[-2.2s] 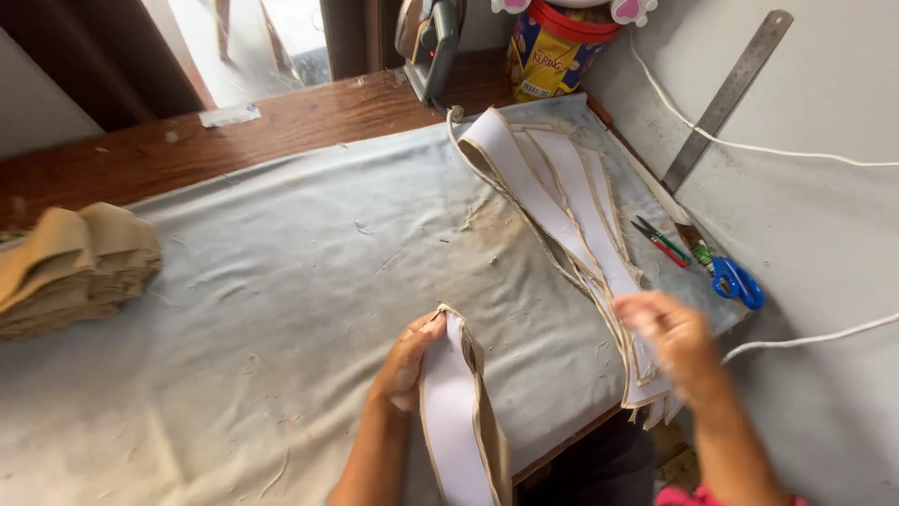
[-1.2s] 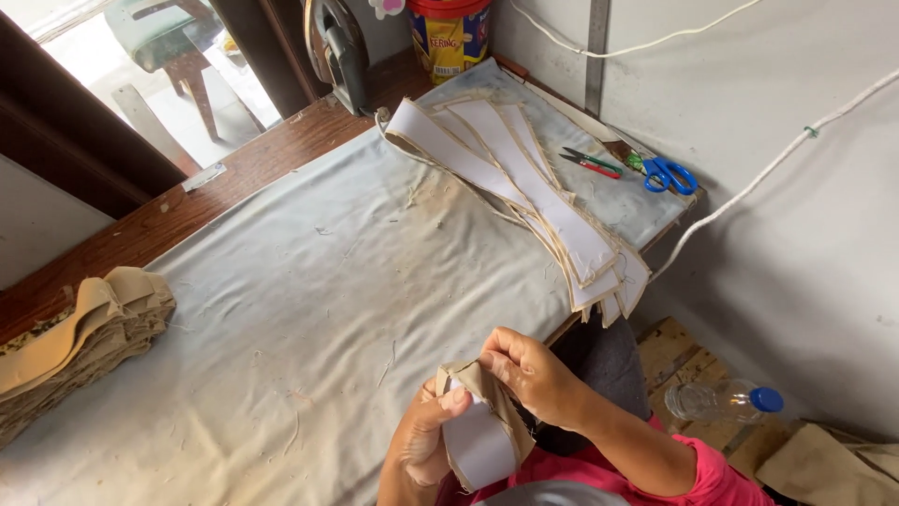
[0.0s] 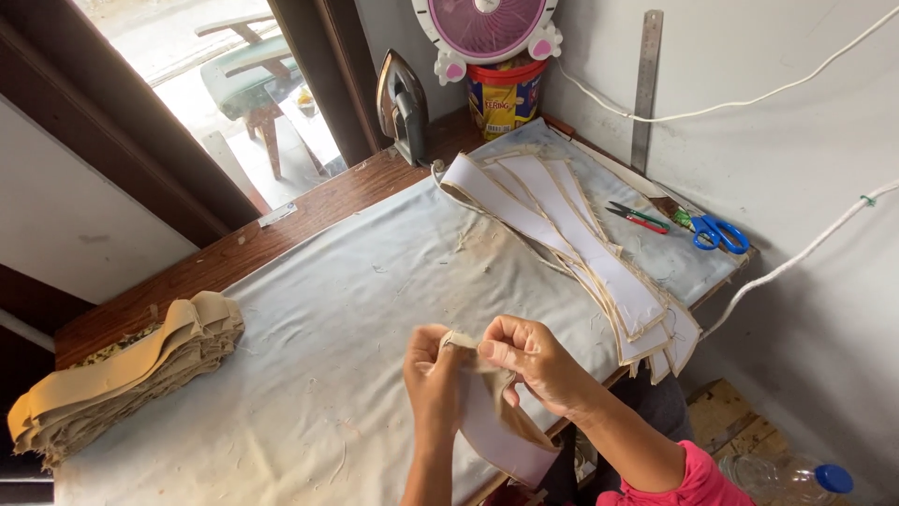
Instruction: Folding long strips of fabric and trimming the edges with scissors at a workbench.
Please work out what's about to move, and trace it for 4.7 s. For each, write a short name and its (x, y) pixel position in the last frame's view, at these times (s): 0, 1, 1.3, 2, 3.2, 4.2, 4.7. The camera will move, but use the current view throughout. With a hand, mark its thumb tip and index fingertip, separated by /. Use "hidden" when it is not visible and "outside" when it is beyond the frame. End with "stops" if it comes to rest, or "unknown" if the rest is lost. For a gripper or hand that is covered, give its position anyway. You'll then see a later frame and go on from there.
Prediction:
beige and white fabric collar strip: (503, 439) (447, 330) (444, 313) (452, 307) (458, 316) (413, 320) (431, 249)
left hand: (459, 346)/(449, 350) (412, 259)/(403, 272) (422, 264)/(410, 262) (423, 255)/(432, 254) (443, 265)/(448, 272) (344, 256)/(351, 251) (386, 247)/(404, 244)
right hand: (477, 351)/(488, 360) (435, 277)/(439, 276) (444, 243)/(441, 256) (448, 249)/(444, 254) (464, 225)/(462, 228) (444, 339)/(447, 339) (438, 253)/(435, 246)

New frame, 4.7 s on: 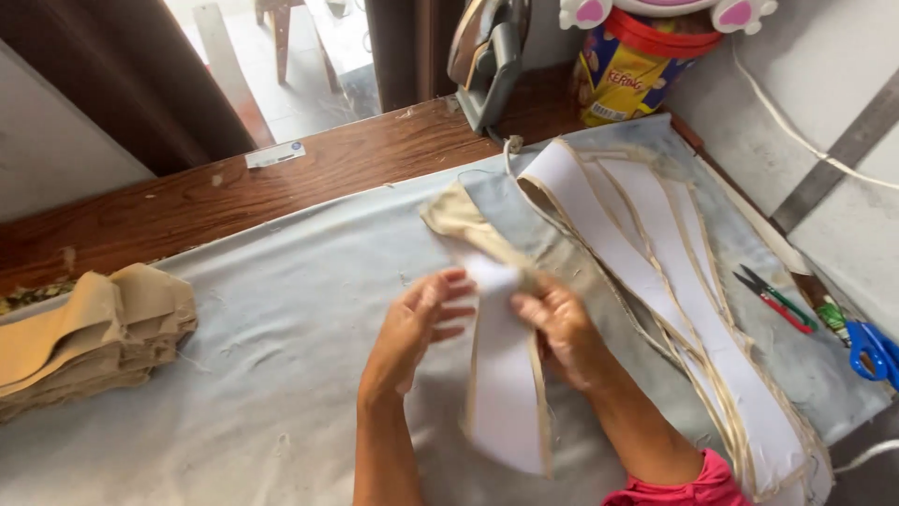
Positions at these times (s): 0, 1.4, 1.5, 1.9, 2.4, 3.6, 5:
beige and white fabric collar strip: (499, 288) (304, 280) (356, 273) (420, 306) (459, 322) (431, 315) (493, 411)
left hand: (436, 275)/(456, 265) (338, 293)/(332, 295) (400, 262)/(425, 298) (505, 288)/(511, 328) (555, 329)/(555, 313) (509, 312)/(527, 265) (436, 290)/(464, 252)
right hand: (509, 298)/(505, 283) (509, 304)/(482, 276) (500, 316)/(505, 262) (545, 290)/(551, 251) (563, 287)/(578, 257) (551, 275)/(545, 269) (458, 353)/(472, 327)

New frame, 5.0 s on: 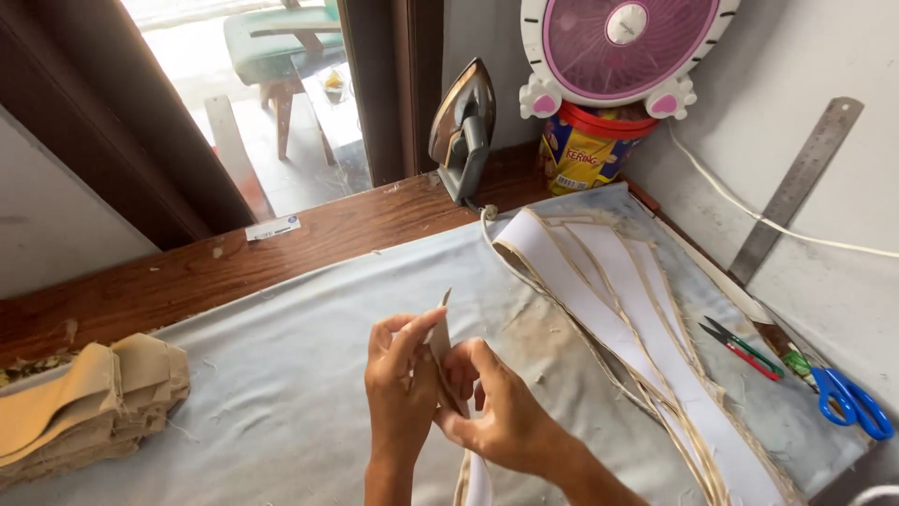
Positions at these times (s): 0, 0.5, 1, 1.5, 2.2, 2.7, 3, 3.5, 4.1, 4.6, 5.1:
beige and white fabric collar strip: (473, 471) (497, 465) (485, 441) (516, 426) (524, 424) (549, 422) (551, 414) (513, 417) (512, 416) (517, 413) (479, 425)
left hand: (418, 354)/(442, 318) (453, 363)/(467, 320) (454, 369)/(480, 330) (470, 355)/(483, 345) (463, 366)/(482, 330) (488, 380)/(506, 360) (500, 362)/(507, 378) (459, 334)/(479, 330) (468, 340)/(485, 334) (471, 332)/(472, 319) (475, 353)/(490, 343)
right hand: (439, 414)/(452, 387) (468, 383)/(469, 357) (490, 346)/(476, 340) (498, 340)/(500, 358) (507, 329)/(510, 350) (521, 307)/(547, 344) (524, 307)/(544, 343) (492, 336)/(484, 352) (514, 321)/(505, 324) (502, 346)/(486, 338) (500, 335)/(480, 337)

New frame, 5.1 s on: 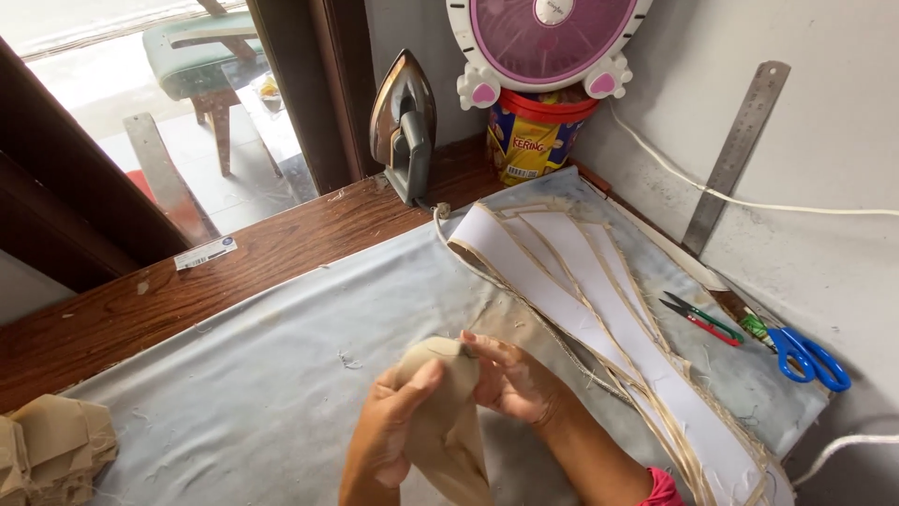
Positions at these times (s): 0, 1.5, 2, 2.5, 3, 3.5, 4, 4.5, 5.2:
beige and white fabric collar strip: (449, 443) (428, 450) (421, 454) (420, 454) (414, 454) (417, 456) (453, 449) (436, 455) (451, 430)
left hand: (437, 367)/(453, 352) (425, 377)/(433, 372) (412, 357)/(417, 368) (410, 358)/(414, 368) (400, 359)/(405, 369) (403, 357)/(409, 369) (441, 355)/(447, 364) (422, 361)/(411, 389) (298, 349)/(325, 333)
right hand: (464, 342)/(444, 347) (492, 300)/(489, 324) (453, 362)/(454, 380) (466, 345)/(467, 355) (487, 314)/(478, 314) (459, 346)/(461, 366) (501, 296)/(499, 308) (507, 296)/(501, 305) (426, 393)/(421, 393)

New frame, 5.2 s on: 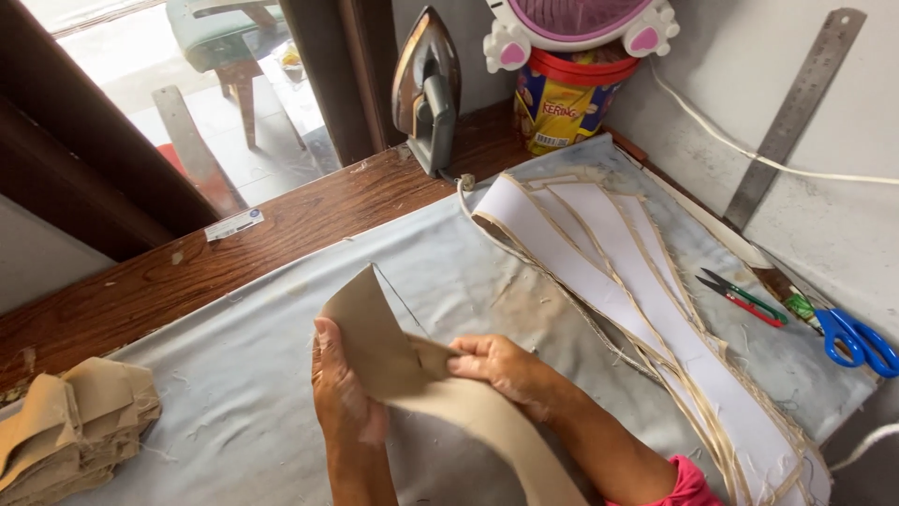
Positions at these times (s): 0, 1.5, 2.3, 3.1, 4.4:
beige and white fabric collar strip: (471, 408) (206, 442) (187, 440) stops
beige and white fabric collar strip: (618, 306) (618, 306) (618, 306) (397, 368) (480, 429)
left hand: (320, 322)/(346, 307) (180, 313)/(190, 309) (400, 336)/(410, 331) (333, 347)/(336, 322) (473, 345)/(462, 291)
right hand: (447, 368)/(442, 368) (433, 503)/outside (543, 255)/(537, 234) (454, 400)/(426, 369) (467, 319)/(466, 326)

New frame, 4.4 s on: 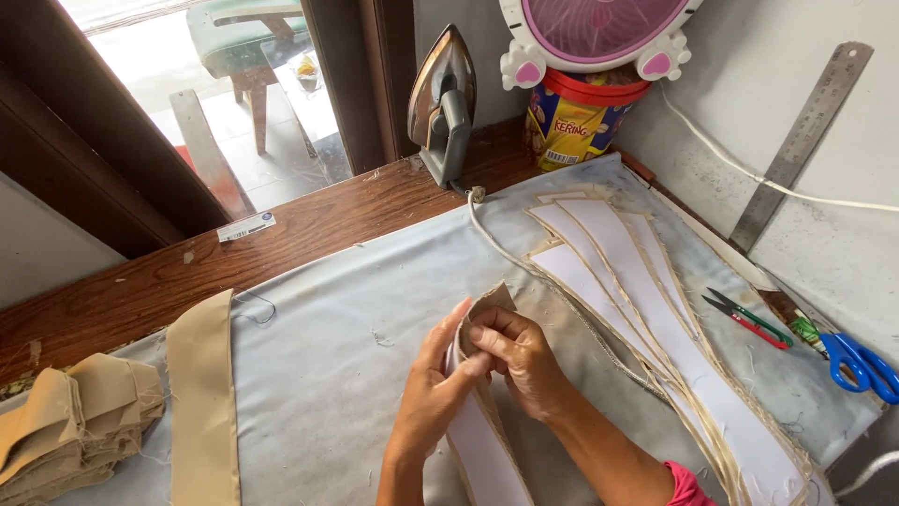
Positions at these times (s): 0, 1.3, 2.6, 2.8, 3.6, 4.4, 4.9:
beige and white fabric collar strip: (480, 443) (410, 421) (428, 427) (465, 433) (493, 433) (506, 443) (492, 443)
left hand: (479, 356)/(470, 303) (379, 339)/(369, 313) (371, 335)/(380, 327) (448, 365)/(460, 349) (456, 362)/(477, 346) (449, 367)/(444, 366) (442, 356)/(444, 345)
right hand: (473, 331)/(472, 338) (505, 342)/(465, 356) (445, 461)/(445, 465) (475, 336)/(443, 343) (476, 343)/(458, 345) (470, 345)/(481, 360) (467, 365)/(493, 375)

